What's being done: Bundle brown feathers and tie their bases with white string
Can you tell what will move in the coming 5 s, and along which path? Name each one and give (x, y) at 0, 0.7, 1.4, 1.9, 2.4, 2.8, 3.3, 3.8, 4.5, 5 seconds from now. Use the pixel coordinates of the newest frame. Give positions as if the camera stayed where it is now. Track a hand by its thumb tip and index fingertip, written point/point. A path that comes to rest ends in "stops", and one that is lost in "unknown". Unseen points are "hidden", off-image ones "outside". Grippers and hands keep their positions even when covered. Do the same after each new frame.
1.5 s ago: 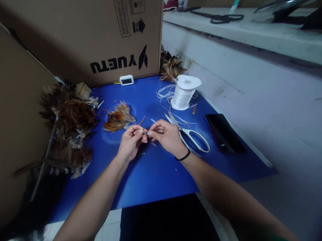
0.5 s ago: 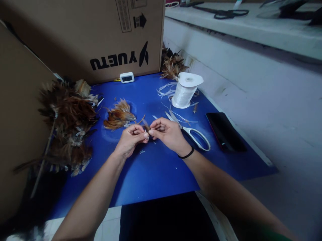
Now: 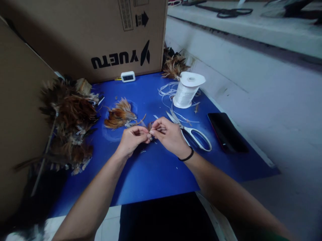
small brown feather bundle: (150, 131) (148, 130) (144, 127) (147, 130) (148, 129) (148, 128) (147, 127) stops
right hand: (152, 131)/(154, 128) (153, 132)/(155, 131) (151, 134)/(147, 135) (153, 131)/(151, 124) (152, 132)/(154, 125) (152, 131)/(156, 126) (153, 133)/(152, 131) (153, 133)/(152, 130) (155, 132)/(155, 126) (154, 133)/(151, 126)

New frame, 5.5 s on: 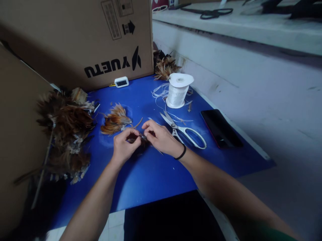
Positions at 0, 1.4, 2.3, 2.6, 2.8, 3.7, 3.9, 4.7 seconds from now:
small brown feather bundle: (142, 141) (146, 145) (144, 146) (144, 147) (145, 145) (144, 146) (144, 147) (139, 137)
right hand: (148, 133)/(143, 129) (145, 134)/(141, 137) (145, 134)/(143, 136) (145, 134)/(144, 136) (144, 133)/(145, 135) (147, 133)/(144, 136) (148, 133)/(144, 135) (145, 134)/(144, 133)

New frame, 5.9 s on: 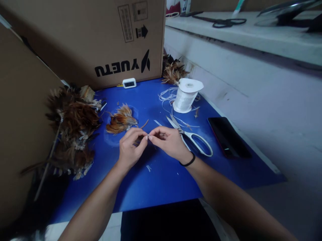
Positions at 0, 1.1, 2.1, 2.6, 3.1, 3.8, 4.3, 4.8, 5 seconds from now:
small brown feather bundle: (145, 139) (145, 139) (138, 127) (140, 126) (147, 129) (152, 143) (150, 142) (152, 145) (153, 147)
left hand: (147, 137)/(148, 136) (144, 135)/(144, 133) (145, 139)/(147, 137) (143, 138)/(143, 137) (144, 135)/(140, 135) (144, 134)/(141, 135) (147, 135)/(143, 135) (149, 135)/(146, 136) (149, 135)/(146, 136)

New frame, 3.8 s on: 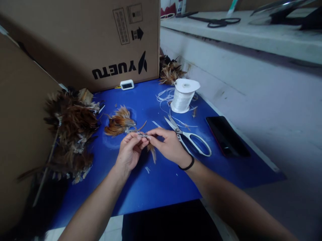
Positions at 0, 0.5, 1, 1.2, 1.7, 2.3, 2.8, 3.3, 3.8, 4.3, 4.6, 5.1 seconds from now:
small brown feather bundle: (149, 145) (147, 144) (150, 147) (151, 148) (149, 148) (149, 147) (153, 148) (153, 148) (152, 150) (150, 150) (149, 150) (147, 151)
left hand: (142, 136)/(139, 137) (144, 137)/(141, 137) (147, 137)/(143, 138) (146, 137)/(144, 138) (145, 136)/(142, 138) (145, 136)/(143, 137) (145, 135)/(140, 137) (145, 136)/(142, 137) (148, 138)/(145, 136) stops
right hand: (149, 137)/(145, 136) (149, 136)/(146, 133) (151, 133)/(150, 137) (150, 133)/(150, 137) (148, 137)/(149, 136) (147, 140)/(148, 144) (149, 137)/(150, 142) (148, 138)/(149, 140) (150, 136)/(149, 139) (151, 136)/(149, 137) (152, 135)/(149, 133) (150, 135)/(149, 132)

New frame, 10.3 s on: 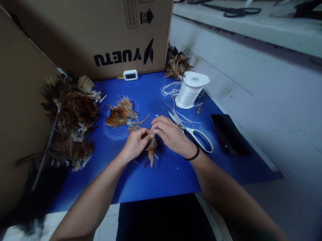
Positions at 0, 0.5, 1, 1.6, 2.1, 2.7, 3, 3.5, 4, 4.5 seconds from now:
left hand: (155, 136)/(153, 138) (154, 133)/(153, 136) (152, 131)/(152, 135) (151, 130)/(149, 132) (150, 130)/(149, 130) (151, 130)/(150, 129) (150, 129)/(149, 128) (151, 129)/(150, 129) (151, 130)/(151, 130) (150, 131)/(152, 131)
right hand: (156, 129)/(152, 133) (156, 129)/(152, 130) (155, 130)/(154, 133) (154, 132)/(149, 134) (155, 131)/(150, 132) (154, 130)/(151, 133) (155, 131)/(150, 131) (152, 131)/(152, 128) (155, 131)/(158, 127) (155, 131)/(160, 126)

